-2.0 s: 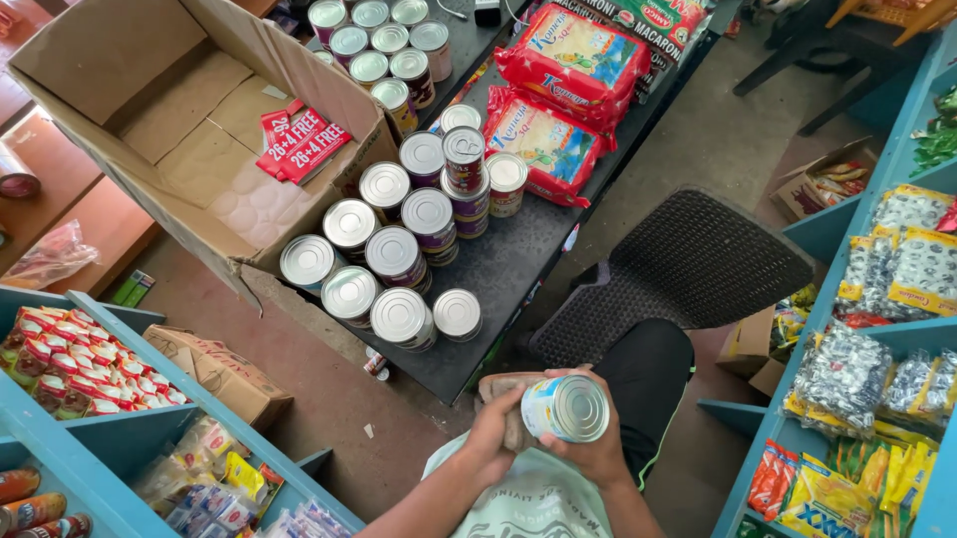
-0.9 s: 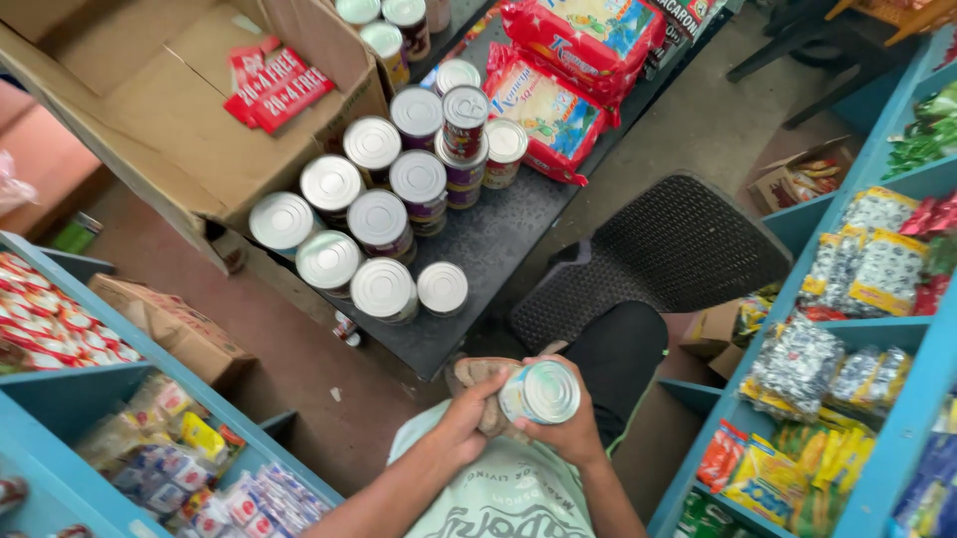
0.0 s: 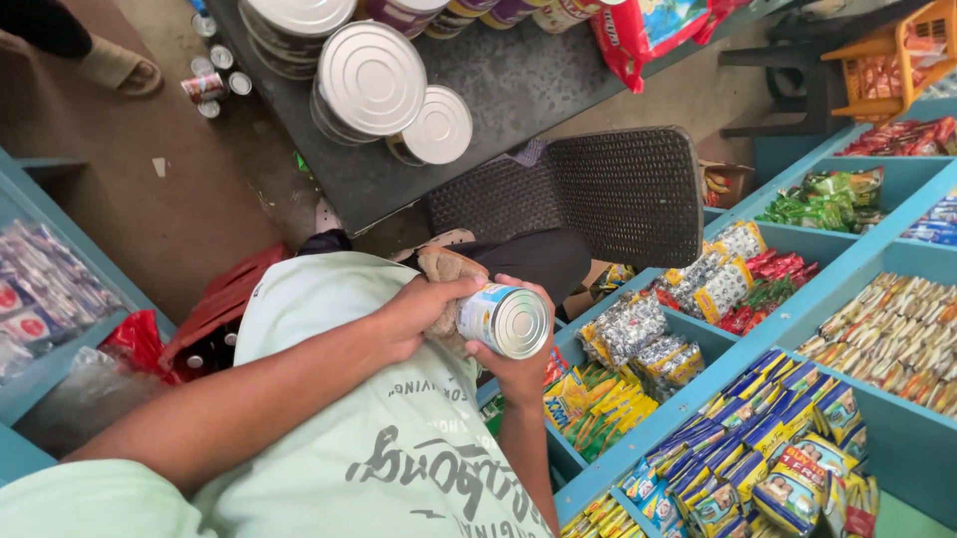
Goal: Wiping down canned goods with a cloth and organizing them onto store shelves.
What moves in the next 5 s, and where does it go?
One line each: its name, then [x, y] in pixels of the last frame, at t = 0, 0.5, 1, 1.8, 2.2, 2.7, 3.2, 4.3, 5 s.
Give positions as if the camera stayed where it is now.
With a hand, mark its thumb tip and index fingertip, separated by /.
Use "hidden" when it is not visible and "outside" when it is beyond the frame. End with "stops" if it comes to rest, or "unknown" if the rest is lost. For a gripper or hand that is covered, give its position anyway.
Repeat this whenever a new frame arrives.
tin can with blue and white label: [502, 320] [502, 320] [500, 319] [522, 302] [530, 293] [518, 285] [513, 289] [505, 287] [503, 297]
beige wiping cloth: [447, 291] [446, 292] [444, 289] [464, 271] [495, 244] [495, 271] [490, 300] [477, 301] [498, 304]
left hand: [488, 284]/[468, 285] [484, 284]/[466, 289] [483, 284]/[464, 287] [500, 280]/[488, 271] [504, 277]/[517, 238] [477, 294]/[499, 273] [458, 325]/[485, 305] [459, 323]/[477, 305] [466, 346]/[505, 308]
right hand: [463, 344]/[525, 285] [460, 344]/[522, 286] [458, 343]/[519, 284] [472, 317]/[549, 278] [483, 302]/[557, 266] [485, 287]/[534, 259] [484, 293]/[525, 262] [480, 298]/[519, 264] [454, 309]/[508, 265]

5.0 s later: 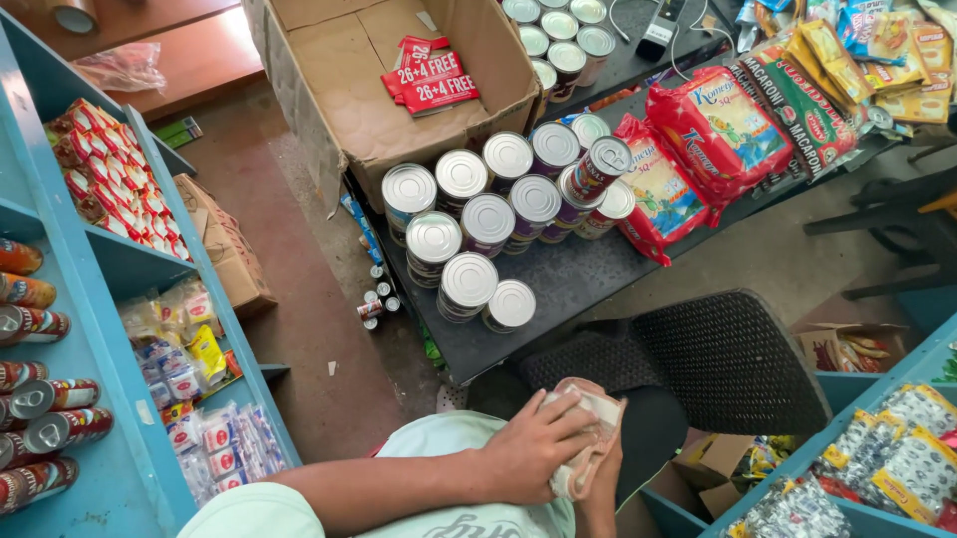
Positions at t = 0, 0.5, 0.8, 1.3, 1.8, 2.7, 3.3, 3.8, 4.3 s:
tin can with blue and white label: [595, 433] [596, 436] [631, 426] [570, 435] [630, 424] [598, 432] [612, 440] [600, 418] [583, 418]
beige wiping cloth: [588, 433] [594, 399] [578, 404] [572, 375] [599, 411] [601, 378] [573, 407] [587, 370] [570, 370]
left hand: [566, 474]/[594, 436] [590, 420]/[599, 393] [587, 433]/[598, 398] [574, 379]/[584, 388] [606, 468]/[608, 391] [608, 387]/[622, 379] [579, 379]/[622, 402] [592, 408]/[608, 366] [577, 410]/[591, 364]
right hand: [553, 448]/[595, 404] [559, 448]/[609, 403] [593, 432]/[647, 406] [548, 460]/[587, 401] [642, 433]/[644, 399] [601, 429]/[620, 399] [632, 460]/[642, 408] [590, 440]/[616, 406] [588, 444]/[616, 408]

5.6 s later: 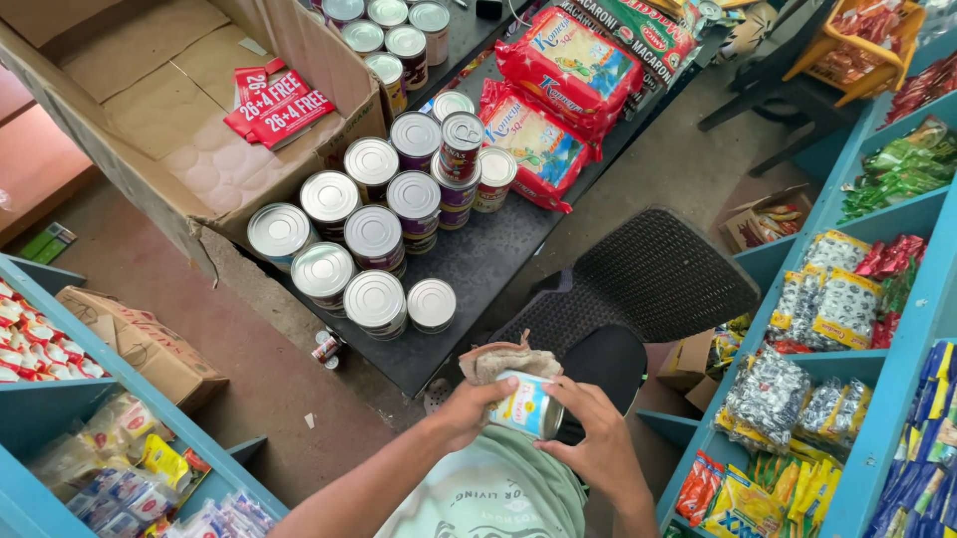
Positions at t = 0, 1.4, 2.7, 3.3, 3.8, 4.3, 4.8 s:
tin can with blue and white label: [525, 405] [574, 397] [585, 405] [574, 413] [558, 415] [509, 414] [516, 428]
beige wiping cloth: [508, 365] [510, 404] [531, 406] [527, 401] [503, 407] [480, 393] [482, 393]
left hand: [514, 386]/[516, 349] [515, 394]/[521, 384] [535, 437]/[545, 415] [534, 428]/[545, 403] [501, 386]/[526, 394] [479, 380]/[516, 389] [489, 387]/[522, 397]
right hand: [538, 450]/[548, 383] [581, 391]/[593, 377] [595, 406]/[599, 383] [579, 412]/[584, 388] [557, 427]/[568, 388] [509, 465]/[551, 370] [488, 470]/[516, 380]

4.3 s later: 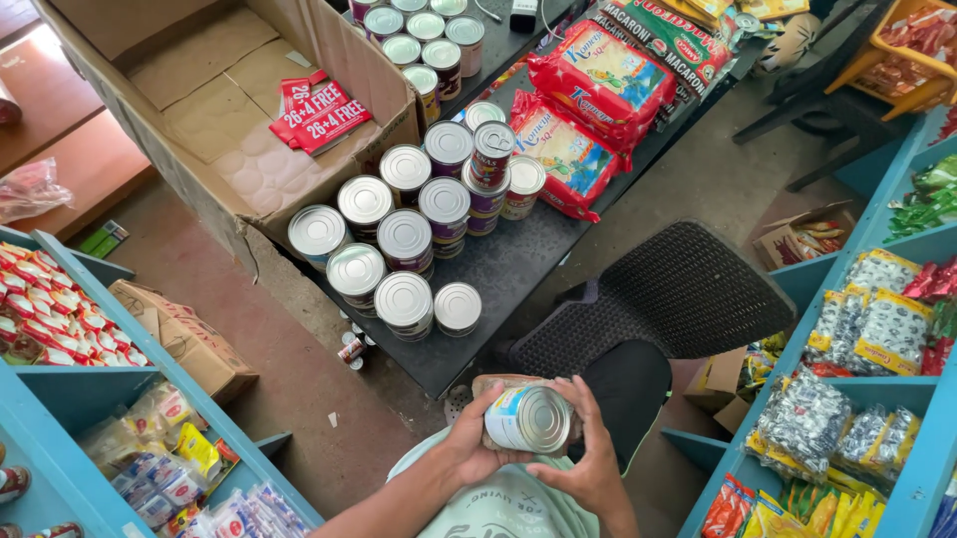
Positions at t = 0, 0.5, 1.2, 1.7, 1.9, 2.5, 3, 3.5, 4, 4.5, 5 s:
tin can with blue and white label: [528, 420] [534, 434] [575, 418] [569, 418] [555, 426] [564, 424] [531, 416] [598, 407] [571, 430] [588, 421] [569, 424]
beige wiping cloth: [499, 398] [501, 398] [497, 362] [544, 401] [542, 391] [506, 379] [519, 376] [553, 401] [562, 386] [566, 411] [547, 395]
left hand: [499, 385]/[536, 396] [508, 392]/[541, 404] [512, 392]/[506, 355] [544, 435]/[550, 414] [540, 423]/[551, 403] [503, 394]/[512, 372] [509, 387]/[529, 377] [561, 441]/[566, 397] [574, 423]/[577, 370] [579, 470]/[571, 399] [554, 421]/[564, 388]
right hand: [525, 471]/[572, 378] [505, 475]/[536, 387] [544, 443]/[585, 391] [540, 442]/[574, 389] [532, 451]/[555, 395] [547, 450]/[586, 400] [517, 449]/[562, 389] [614, 416]/[609, 389] [589, 422]/[579, 388] [616, 416]/[603, 389] [602, 412]/[587, 389]

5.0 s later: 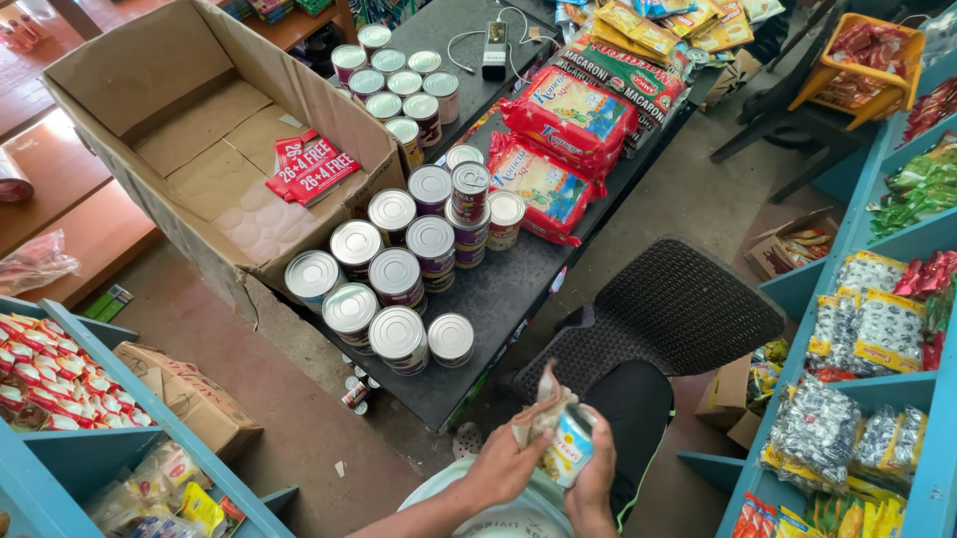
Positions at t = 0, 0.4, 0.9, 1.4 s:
left hand: [548, 438]/[556, 406] [558, 448]/[562, 402] [556, 457]/[553, 408] [546, 433]/[554, 400]

